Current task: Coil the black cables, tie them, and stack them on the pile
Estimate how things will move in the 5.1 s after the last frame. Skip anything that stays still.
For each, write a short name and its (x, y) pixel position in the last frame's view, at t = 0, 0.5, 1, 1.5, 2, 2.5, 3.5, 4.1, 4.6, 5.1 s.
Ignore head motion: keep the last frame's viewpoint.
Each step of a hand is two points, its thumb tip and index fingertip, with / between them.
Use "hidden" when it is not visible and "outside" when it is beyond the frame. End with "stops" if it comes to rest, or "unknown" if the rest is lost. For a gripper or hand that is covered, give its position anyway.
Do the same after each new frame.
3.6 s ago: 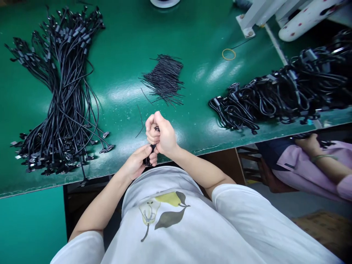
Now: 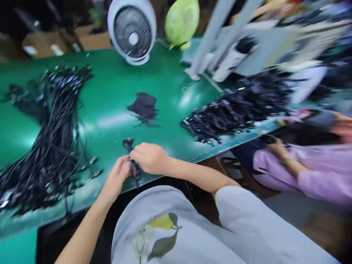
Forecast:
black USB cable: (133, 161) (130, 157) (125, 157) (125, 158) (164, 132) (201, 120) hidden hidden hidden hidden
black USB cable: hidden hidden hidden hidden hidden hidden (58, 153) (27, 146) (13, 154) (87, 162)
left hand: (130, 165)/(132, 162) (133, 165)/(130, 160) (118, 159)/(120, 152) (114, 147)/(119, 157) (101, 165)/(96, 157) (80, 174)/(78, 171) (32, 197)/(30, 203) (20, 216)/(11, 225) outside unknown
right hand: (132, 162)/(133, 162) (133, 158)/(133, 165) (131, 161)/(130, 154) (128, 163)/(129, 153) (164, 137)/(165, 131) (196, 122)/(200, 115) (82, 125)/(86, 124) (38, 85)/(58, 90) (26, 63)/(40, 73) (135, 145)/(138, 147)

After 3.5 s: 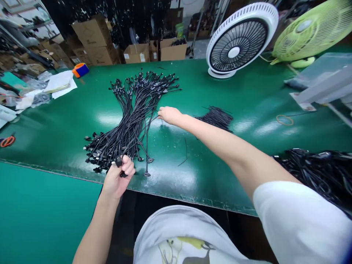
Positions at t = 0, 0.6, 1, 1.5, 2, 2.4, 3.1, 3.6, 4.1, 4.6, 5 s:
black USB cable: (140, 136) (137, 125) (147, 132) (181, 159) (210, 182) (188, 148) (176, 148) (177, 154) (186, 162) (195, 179) (203, 190)
left hand: (126, 162)/(122, 166) (119, 173)/(113, 175) (83, 217)/(100, 216) unknown
right hand: (157, 119)/(159, 120) (159, 82)/(164, 87) (183, 67)/(176, 74) (211, 161)/(212, 164) (215, 175)/(213, 170) (240, 160)/(229, 152) (230, 166)/(222, 156) (216, 192)/(210, 190) (201, 159)/(194, 167) (214, 160)/(194, 163) (221, 154)/(202, 176)

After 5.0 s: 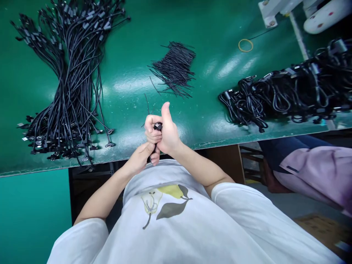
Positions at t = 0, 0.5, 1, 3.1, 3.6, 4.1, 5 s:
black USB cable: (155, 142) (160, 141) (153, 130) hidden hidden (153, 121) (157, 121)
black twist tie: hidden hidden (185, 75) hidden hidden hidden (156, 130)
left hand: (156, 142)/(158, 153) (161, 144)/(162, 152) (154, 132)/(155, 140) unknown
right hand: (165, 98)/(152, 129) (161, 100)/(153, 126) (187, 82)/(185, 77) unknown

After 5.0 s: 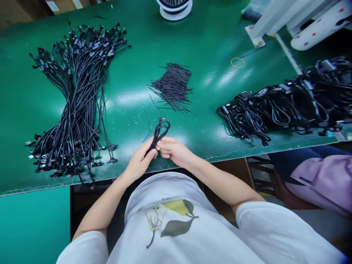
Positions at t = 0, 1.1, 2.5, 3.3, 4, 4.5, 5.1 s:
black USB cable: (157, 138) (147, 147) (152, 141) (223, 109) (270, 102) (140, 153) (142, 163)
left hand: (156, 149)/(158, 136) (147, 151)/(145, 136) (144, 135)/(148, 137) (128, 144)/(120, 132) (118, 149)/(115, 140) (139, 150)/(146, 152) (145, 157)/(149, 157)
right hand: (156, 141)/(158, 151) (157, 151)/(156, 149) (162, 142)/(156, 137) (216, 122)/(217, 110) (270, 102)/(269, 94) (142, 157)/(142, 146) (148, 151)/(144, 149)

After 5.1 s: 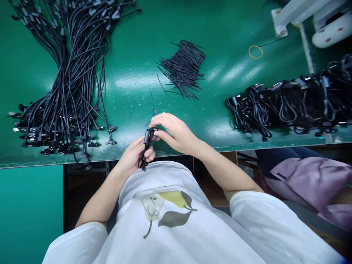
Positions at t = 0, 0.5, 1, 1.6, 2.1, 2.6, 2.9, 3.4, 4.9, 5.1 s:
black USB cable: (147, 145) (148, 146) (150, 146) (154, 150) (155, 145) (158, 126) (167, 127) (162, 129) stops
left hand: (150, 139)/(154, 141) (153, 136)/(154, 142) (157, 153)/(153, 146) (155, 154)/(150, 153) (155, 145)/(155, 155) (152, 139)/(155, 140) (163, 144)/(165, 133) (164, 135)/(157, 119) (157, 143)/(152, 122) (152, 136)/(153, 125)
right hand: (156, 132)/(151, 130) (156, 137)/(146, 130) (156, 154)/(155, 140) (162, 141)/(163, 144) (161, 136)/(159, 137) (152, 136)/(155, 134) (160, 131)/(158, 125) (162, 132)/(160, 130) (161, 133)/(165, 137) (160, 133)/(161, 135)

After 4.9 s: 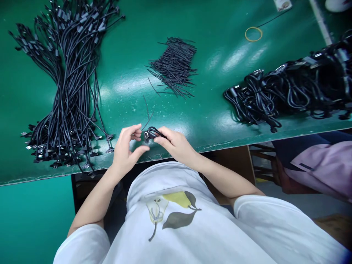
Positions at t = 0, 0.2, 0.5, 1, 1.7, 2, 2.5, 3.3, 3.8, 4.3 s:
black USB cable: (155, 134) (153, 134) (153, 134) (150, 135) (143, 128) (146, 129) (148, 131) (146, 132) (145, 132) (147, 135)
left hand: (149, 149)/(143, 129) (145, 142)/(145, 131) (145, 141)/(151, 128) (145, 136)/(151, 121) (144, 131)/(138, 127) (145, 132)/(145, 129) (146, 136)/(144, 131) (145, 132)/(141, 127) (144, 132)/(141, 128) (145, 138)/(146, 125)
right hand: (153, 138)/(158, 142) (152, 138)/(155, 139) (152, 138)/(156, 141) (148, 140)/(148, 131) (146, 128)/(144, 122) (149, 128)/(146, 126) (151, 129)/(148, 128) (146, 133)/(146, 128) (153, 133)/(145, 124) (145, 144)/(143, 130)

